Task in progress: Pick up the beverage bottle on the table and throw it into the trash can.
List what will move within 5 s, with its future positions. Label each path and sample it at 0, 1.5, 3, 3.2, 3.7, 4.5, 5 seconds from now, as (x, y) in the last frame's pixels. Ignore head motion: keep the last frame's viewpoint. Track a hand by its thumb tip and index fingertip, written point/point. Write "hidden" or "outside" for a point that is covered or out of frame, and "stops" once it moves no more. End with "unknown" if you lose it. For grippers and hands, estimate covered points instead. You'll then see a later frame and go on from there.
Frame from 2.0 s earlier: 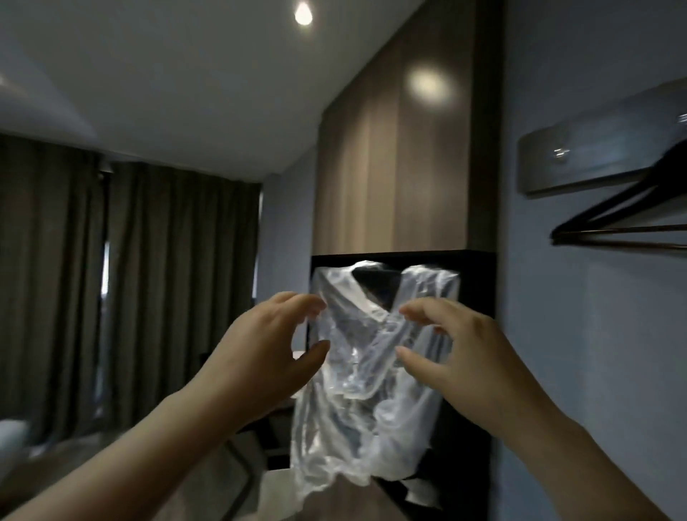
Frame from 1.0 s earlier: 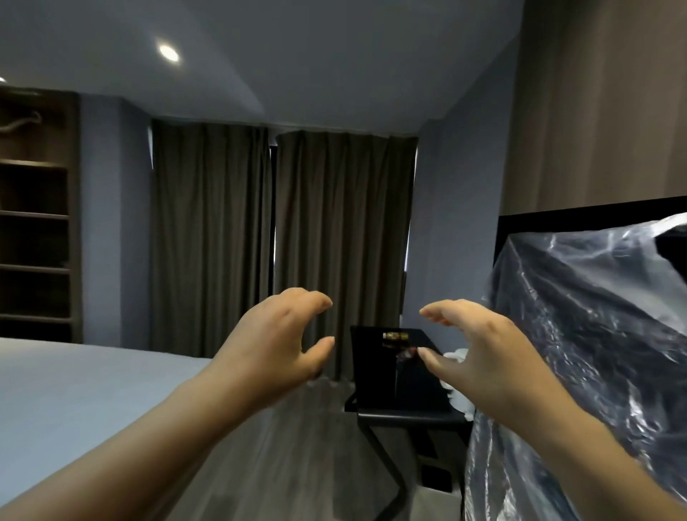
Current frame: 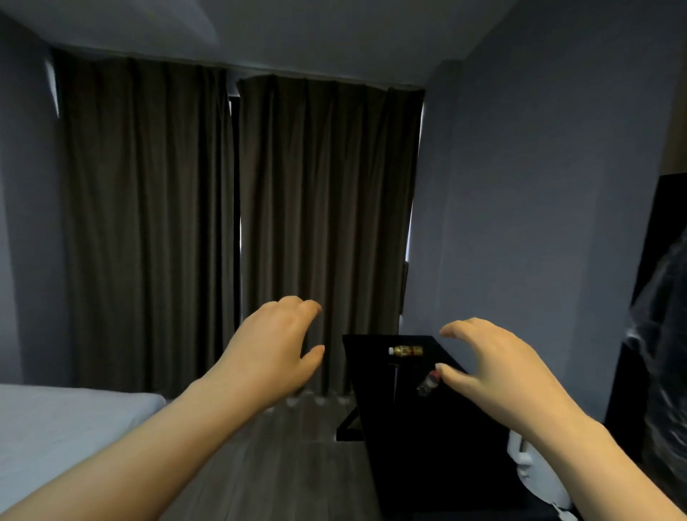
gold beverage bottle: (407, 351) (407, 351) (407, 351) (407, 351) (408, 352) (423, 322) (413, 308)
clear bottle with red label and yellow cap: (430, 382) (430, 382) (430, 382) (430, 382) (428, 387) (418, 334) (395, 312)
left hand: (331, 338)/(327, 294) (340, 307)/(344, 299) (392, 330)/(395, 330) (397, 338)/(400, 337) (403, 352)/(410, 347) (413, 321)/(425, 319) (402, 308)/(419, 306)
right hand: (434, 360)/(434, 333) (375, 327)/(384, 320) (418, 361)/(425, 360) (421, 370)/(432, 372) (419, 385)/(432, 390) (413, 332)/(419, 335) (392, 312)/(396, 313)

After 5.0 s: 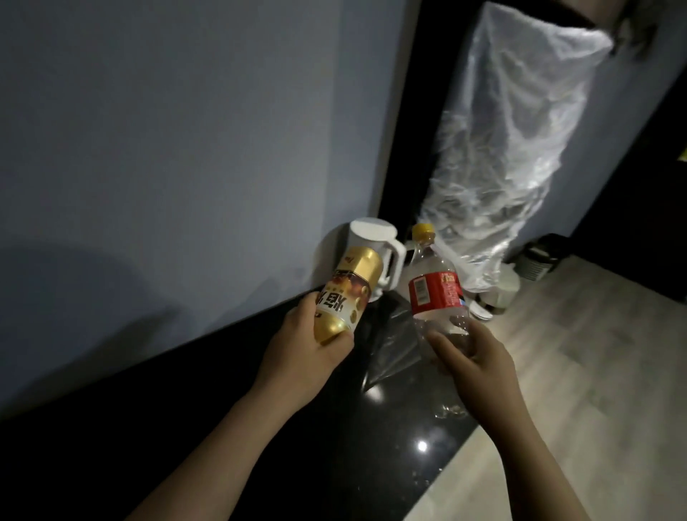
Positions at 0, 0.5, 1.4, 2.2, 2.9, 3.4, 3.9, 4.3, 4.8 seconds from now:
gold beverage bottle: (343, 299) (674, 305) outside outside outside outside (682, 183) (661, 179) (650, 179)
clear bottle with red label and yellow cap: (441, 320) outside outside outside outside outside outside outside (685, 189)
left hand: (352, 329)/(325, 288) outside/(657, 303) outside outside outside/(685, 194) outside (686, 187)/(680, 183) (665, 182)/(656, 180) (656, 181)/(647, 179)
right hand: (429, 337)/(436, 320) outside outside outside outside outside outside outside (684, 186)/outside

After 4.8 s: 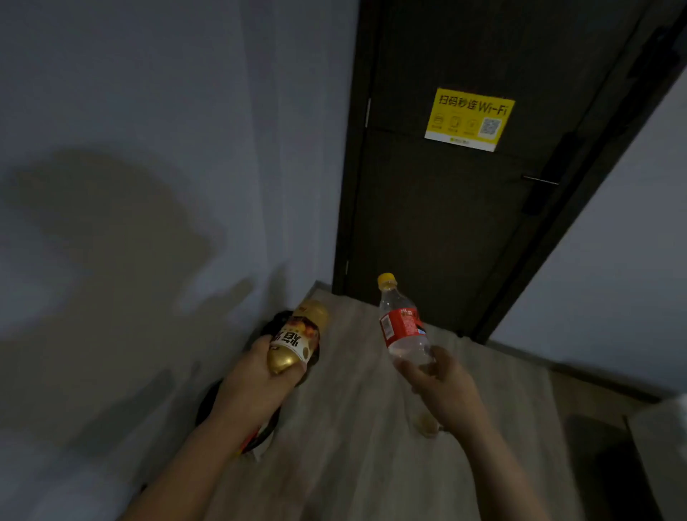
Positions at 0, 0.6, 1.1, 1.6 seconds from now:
gold beverage bottle: (295, 339) (288, 278) (277, 270) (284, 300)
clear bottle with red label and yellow cap: (408, 351) (369, 281) (343, 270) (336, 287)
left hand: (303, 363)/(285, 339) (296, 286)/(281, 283) (279, 273)/(269, 273) (286, 300)/(274, 297)
right hand: (397, 357)/(420, 341) (359, 281)/(375, 277) (336, 271)/(349, 269) (331, 287)/(340, 288)

